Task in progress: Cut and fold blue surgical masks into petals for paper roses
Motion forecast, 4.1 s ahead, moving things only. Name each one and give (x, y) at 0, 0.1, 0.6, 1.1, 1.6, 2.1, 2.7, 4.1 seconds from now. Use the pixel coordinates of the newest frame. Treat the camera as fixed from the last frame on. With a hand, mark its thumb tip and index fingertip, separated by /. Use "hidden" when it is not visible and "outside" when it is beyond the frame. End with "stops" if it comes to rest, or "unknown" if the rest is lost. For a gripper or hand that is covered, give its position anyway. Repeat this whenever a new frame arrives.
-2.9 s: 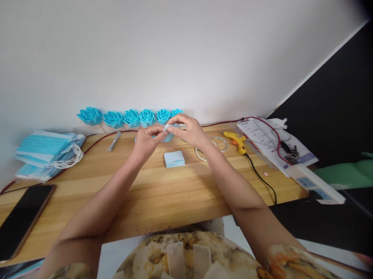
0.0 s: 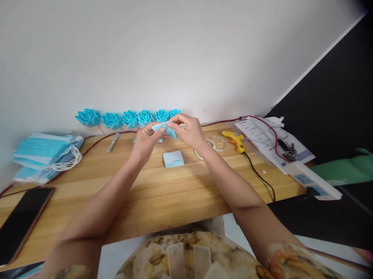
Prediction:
light blue mask fabric piece: (164, 128) (164, 130) (162, 127) (147, 131) (142, 137) (145, 142) (152, 145) (154, 147)
white-handled scissors: (196, 152) (196, 152) (197, 147) (204, 139) (178, 159) (175, 163) stops
left hand: (167, 128)/(165, 128) (168, 130)/(166, 128) (165, 125)/(160, 126) (150, 129)/(147, 130) (142, 138)/(142, 137) (144, 142)/(144, 140) (153, 145)/(154, 144) (156, 145)/(156, 144)
right hand: (167, 124)/(167, 126) (167, 123)/(168, 126) (201, 144)/(201, 144) (197, 146)/(193, 135) (185, 153)/(168, 161) (181, 159)/(167, 167) (180, 159)/(166, 165) (179, 157)/(168, 165)

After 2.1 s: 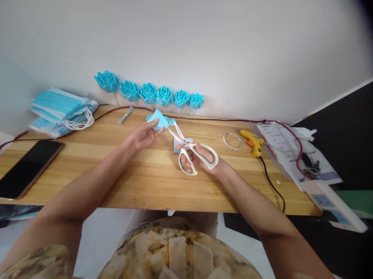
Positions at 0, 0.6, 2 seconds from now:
light blue mask fabric piece: (159, 120) (166, 125) (168, 126)
left hand: (157, 120)/(159, 118) (167, 125)/(168, 124) (170, 125)/(170, 123)

